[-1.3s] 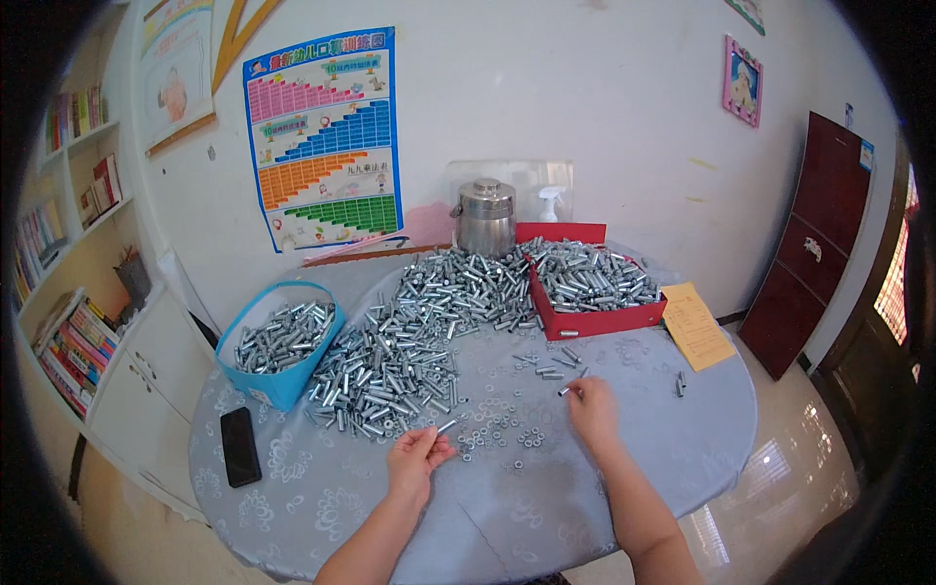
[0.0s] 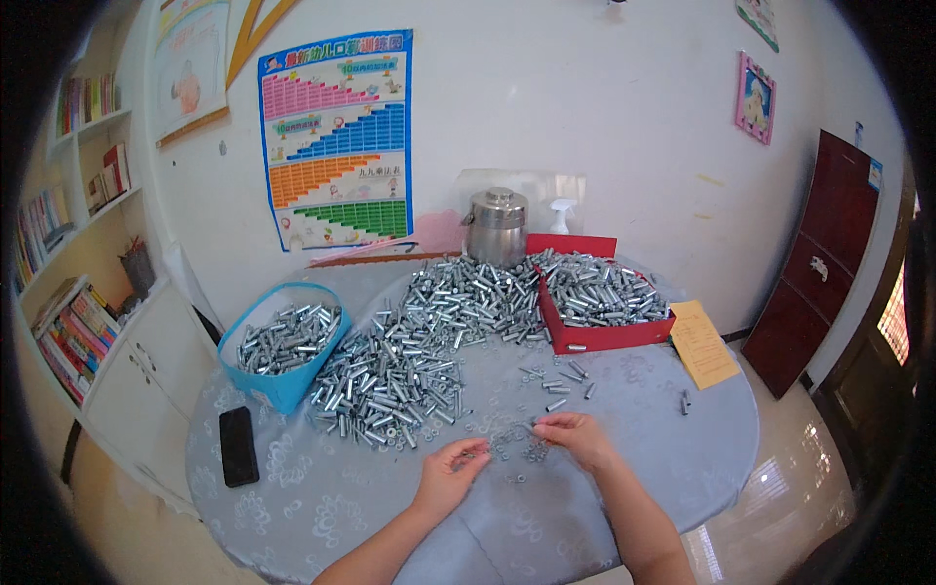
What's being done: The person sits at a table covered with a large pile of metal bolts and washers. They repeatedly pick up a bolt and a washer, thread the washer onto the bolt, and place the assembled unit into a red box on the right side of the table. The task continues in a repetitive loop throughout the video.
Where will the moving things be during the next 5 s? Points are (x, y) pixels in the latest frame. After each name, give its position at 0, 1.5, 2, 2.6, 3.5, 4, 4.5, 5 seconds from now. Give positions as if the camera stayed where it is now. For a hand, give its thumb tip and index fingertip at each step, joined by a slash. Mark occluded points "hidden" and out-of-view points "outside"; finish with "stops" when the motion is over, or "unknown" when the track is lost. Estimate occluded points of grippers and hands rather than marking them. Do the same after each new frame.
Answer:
metal bolt: (477, 450) (492, 466) (482, 461) (465, 446) (462, 445) (464, 445) (459, 444) (466, 440)
metal sleeve: (541, 424) (504, 456) (482, 451) (458, 437) (456, 437) (458, 437) (454, 442) (465, 440)
small metal washer: hidden hidden hidden hidden hidden hidden (503, 439) (480, 438)
left hand: (485, 456)/(485, 441) (498, 474)/(493, 464) (483, 457)/(480, 441) (462, 443)/(457, 425) (462, 443)/(456, 425) (464, 444)/(458, 427) (453, 442)/(446, 433) (450, 442)/(452, 439)
right hand: (539, 428)/(535, 424) (513, 450)/(508, 441) (534, 429)/(531, 423) (509, 431)/(510, 425) (510, 436)/(513, 429) (517, 448)/(513, 439) (509, 444)/(509, 437) (486, 440)/(484, 433)

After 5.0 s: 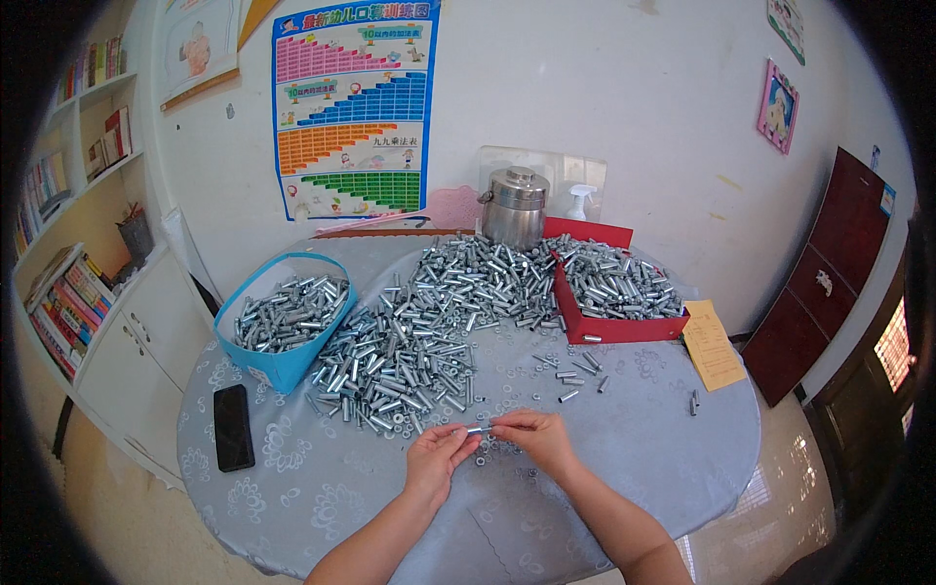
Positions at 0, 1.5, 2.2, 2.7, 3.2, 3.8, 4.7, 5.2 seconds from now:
small hex nut: hidden (512, 453) (507, 434) (491, 422) hidden hidden hidden hidden
metal bolt: hidden hidden hidden hidden hidden hidden (581, 378) (509, 410)
left hand: (459, 432)/(461, 428) (463, 431)/(470, 431) (474, 438)/(481, 439) (463, 430)/(468, 432) (348, 366)/(350, 364) (410, 431)/(425, 424) (456, 428)/(461, 418) (447, 431)/(447, 424)
right hand: (498, 431)/(496, 423) (513, 457)/(523, 443) (511, 429)/(510, 433) (515, 416)/(501, 433) (558, 382)/(538, 397) (628, 362)/(617, 355) (587, 386)/(593, 379) (527, 412)/(527, 403)

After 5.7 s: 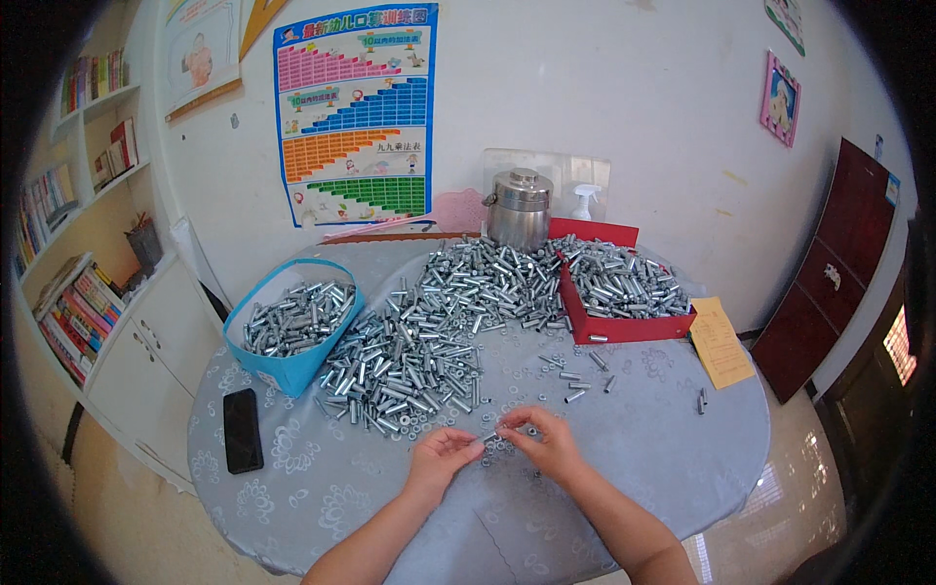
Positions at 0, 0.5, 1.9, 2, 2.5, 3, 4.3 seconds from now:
metal sleeve: (481, 440) (480, 434) (478, 438) (479, 439) (478, 438) (468, 426) (487, 439)
metal bolt: (494, 433) (480, 435) (481, 439) (482, 439) (481, 438) (470, 424) (490, 437)
small hex nut: hidden hidden hidden hidden hidden (488, 461) (506, 434)
left hand: (477, 448)/(473, 439) (478, 446)/(474, 427) (463, 436)/(463, 432) (464, 436)/(465, 434) (461, 436)/(467, 436) (452, 430)/(457, 430) (468, 439)/(473, 439)
right hand: (506, 434)/(505, 423) (524, 429)/(521, 422) (506, 440)/(501, 431) (504, 439)/(499, 431) (500, 439)/(496, 428) (493, 463)/(504, 453) (512, 425)/(515, 439)

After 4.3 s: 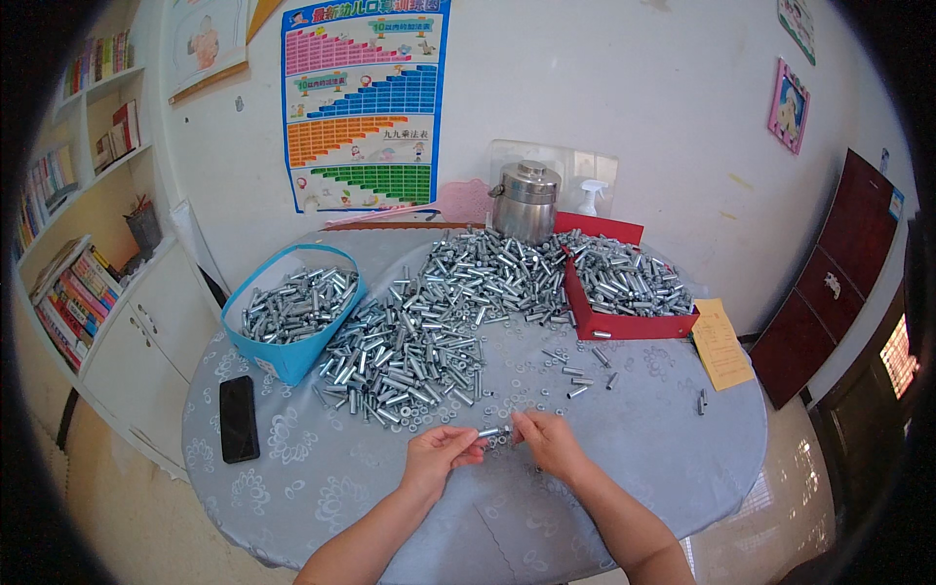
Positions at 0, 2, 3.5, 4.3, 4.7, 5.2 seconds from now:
metal sleeve: hidden (571, 389) (534, 402) (499, 421) (496, 422) (482, 416)
left hand: (469, 433)/(474, 432) (331, 332)/(328, 321) (481, 429)/(477, 430) (476, 428)/(481, 426) (473, 426)/(480, 428) (466, 420)/(469, 420)
right hand: (515, 420)/(516, 434) (574, 399)/(573, 392) (542, 396)/(538, 389) (507, 427)/(508, 413) (505, 429)/(503, 414) (524, 413)/(526, 404)

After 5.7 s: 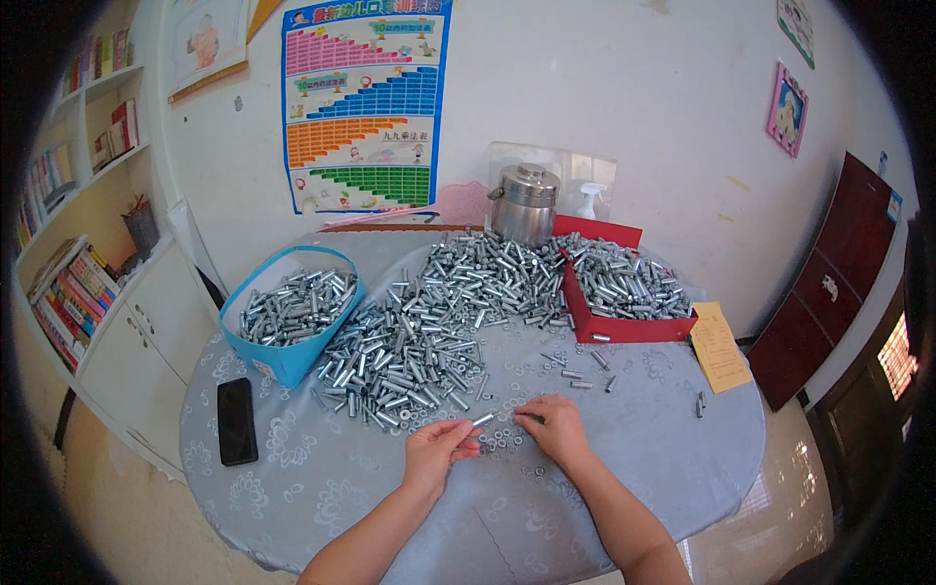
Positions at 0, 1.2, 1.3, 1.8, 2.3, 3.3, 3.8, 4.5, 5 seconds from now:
small hex nut: hidden hidden hidden hidden hidden (512, 427) (497, 418) (483, 412) hidden
left hand: (466, 425)/(469, 423) (473, 431)/(477, 431) (474, 432)/(478, 432) (471, 431)/(478, 434) (466, 427)/(473, 428) (475, 433)/(480, 435) (465, 426)/(468, 427) (456, 420)/(459, 420) (327, 317)/(326, 312)
right hand: (519, 420)/(521, 415) (518, 416)/(518, 413) (518, 418)/(517, 414) (508, 427)/(504, 414) (525, 442)/(524, 429) (521, 419)/(517, 432) (522, 416)/(512, 425) (528, 408)/(515, 430) (581, 373)/(562, 385)

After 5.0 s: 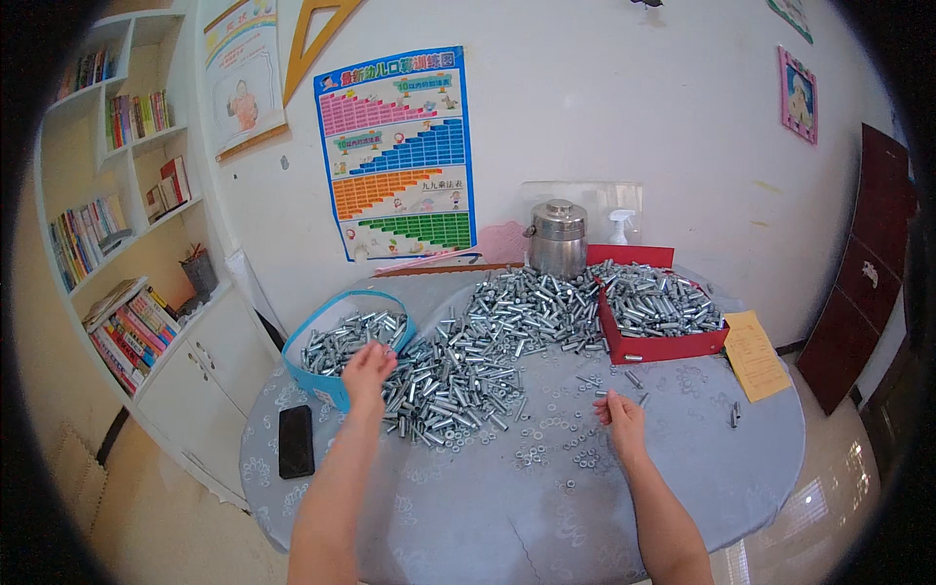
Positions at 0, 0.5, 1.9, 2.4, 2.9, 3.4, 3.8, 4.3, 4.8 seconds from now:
metal bolt: hidden hidden (588, 381) (565, 416) (531, 444) (511, 445) (515, 452) (518, 447) (525, 445)
left hand: (380, 351)/(379, 348) (485, 422)/(495, 414) (504, 440)/(505, 429) (505, 445)/(504, 433) (516, 455)/(514, 444) (515, 449)/(509, 434) (510, 447)/(506, 433) (499, 443)/(502, 442) (506, 446)/(512, 448)
right hand: (612, 392)/(596, 405) (662, 381)/(654, 375) (598, 386)/(603, 384) (571, 420)/(572, 411) (548, 442)/(546, 433) (554, 433)/(553, 424) (547, 439)/(550, 431) (538, 449)/(537, 444) (552, 439)/(550, 430)

